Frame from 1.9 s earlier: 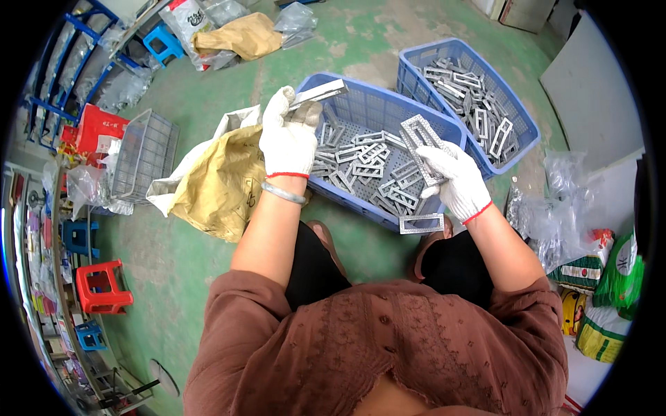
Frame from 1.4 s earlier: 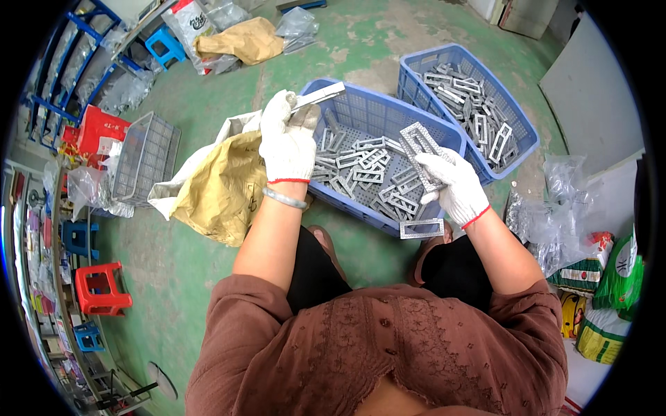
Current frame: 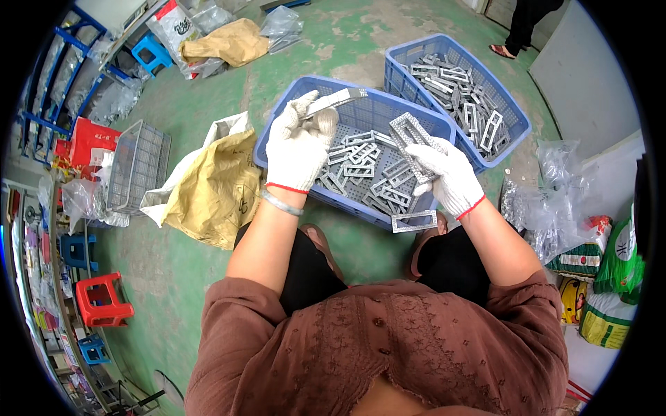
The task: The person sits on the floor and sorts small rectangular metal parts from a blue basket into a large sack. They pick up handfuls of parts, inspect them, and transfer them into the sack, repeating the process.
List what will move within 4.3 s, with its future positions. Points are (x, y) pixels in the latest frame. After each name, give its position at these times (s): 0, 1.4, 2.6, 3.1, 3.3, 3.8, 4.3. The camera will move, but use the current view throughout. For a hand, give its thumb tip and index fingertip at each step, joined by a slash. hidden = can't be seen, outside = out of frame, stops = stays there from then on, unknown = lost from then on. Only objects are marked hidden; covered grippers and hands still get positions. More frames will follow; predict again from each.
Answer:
rectangular metal frame: (335, 101) (414, 194) (433, 209) (428, 211) (419, 214) (415, 214) (413, 220)
bunch of metal frames: (414, 145) (460, 149) (473, 149) (476, 151) (476, 151) (473, 148) (461, 147)
left hand: (286, 105)/(306, 97) (382, 185)/(390, 178) (407, 216)/(415, 192) (408, 219)/(413, 194) (400, 220)/(405, 197) (393, 225)/(401, 200) (411, 201)/(399, 174)
right hand: (416, 148)/(412, 145) (464, 147)/(453, 143) (476, 147)/(462, 147) (480, 146)/(469, 145) (480, 144)/(469, 143) (476, 143)/(462, 143) (465, 154)/(453, 145)

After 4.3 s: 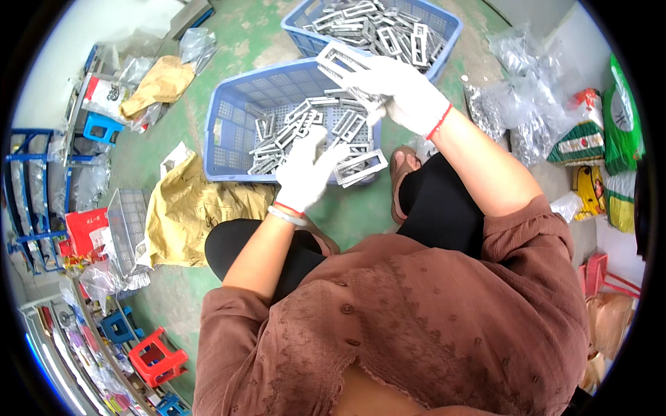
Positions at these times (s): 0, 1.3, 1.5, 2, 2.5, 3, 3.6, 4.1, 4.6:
bunch of metal frames: (351, 75) (287, 116) (280, 124) (278, 121) (280, 129) (255, 138) (251, 129) (259, 118) (204, 156)
left hand: (341, 151)/(323, 130) (269, 135)/(258, 109) (261, 136)/(241, 103) (255, 131)/(236, 100) (252, 120)/(258, 103) (230, 119)/(234, 99) (219, 114)/(223, 92) (250, 141)/(247, 98) (191, 142)/(183, 129)
right hand: (356, 80)/(344, 78) (315, 130)/(292, 98) (317, 133)/(289, 102) (314, 120)/(289, 86) (298, 126)/(277, 91) (285, 154)/(249, 105) (262, 158)/(257, 140) (282, 151)/(273, 101) (297, 151)/(268, 107)

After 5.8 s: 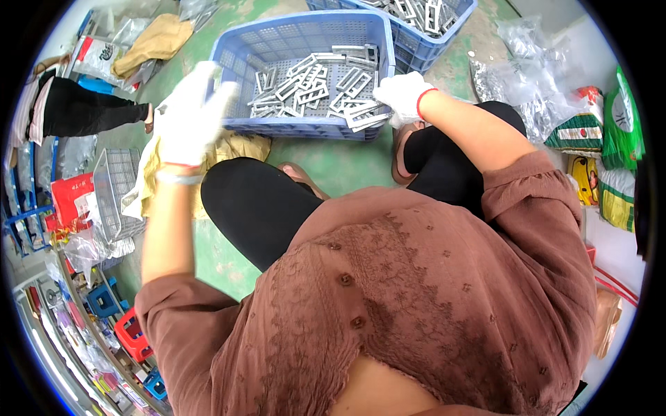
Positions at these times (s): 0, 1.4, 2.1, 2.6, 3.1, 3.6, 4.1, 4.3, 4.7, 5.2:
rectangular metal frame: hidden hidden hidden outside (306, 10) (309, 22) hidden hidden hidden hidden
left hand: (227, 94)/(208, 72) (308, 5)/(319, 11) outside outside (298, 24)/(321, 39) (302, 23)/(316, 31) (291, 15)/(303, 13) (303, 20)/(301, 32) (292, 17)/(287, 33) (292, 13)/(292, 24)
right hand: (395, 122)/(383, 101) (296, 41)/(286, 29) (366, 51)/(355, 31) (432, 45)/(419, 22) (506, 117)/(500, 91) (433, 124)/(428, 92) (551, 399)/(562, 390) (538, 390)/(552, 379) (569, 383)/(584, 365) unknown

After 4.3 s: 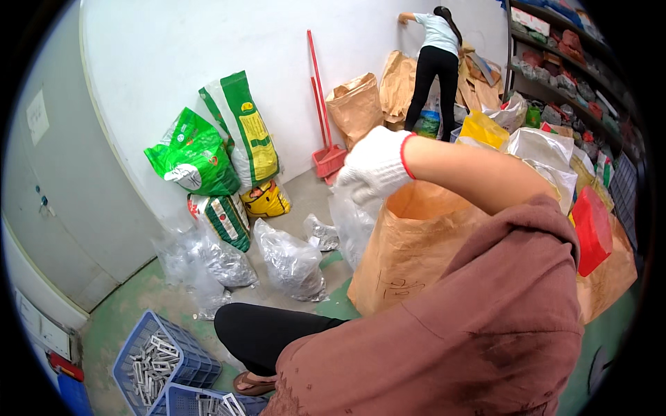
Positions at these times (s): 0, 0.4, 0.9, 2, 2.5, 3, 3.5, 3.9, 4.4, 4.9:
right hand: (364, 201)/(352, 188) (319, 190)/(307, 178) (218, 131)/(222, 114) (180, 191)/(180, 175) (176, 195)/(179, 181) (181, 196)/(182, 183) (178, 206)/(177, 193) (173, 228)/(169, 215) (173, 240)/(167, 228) (170, 251)/(165, 237)

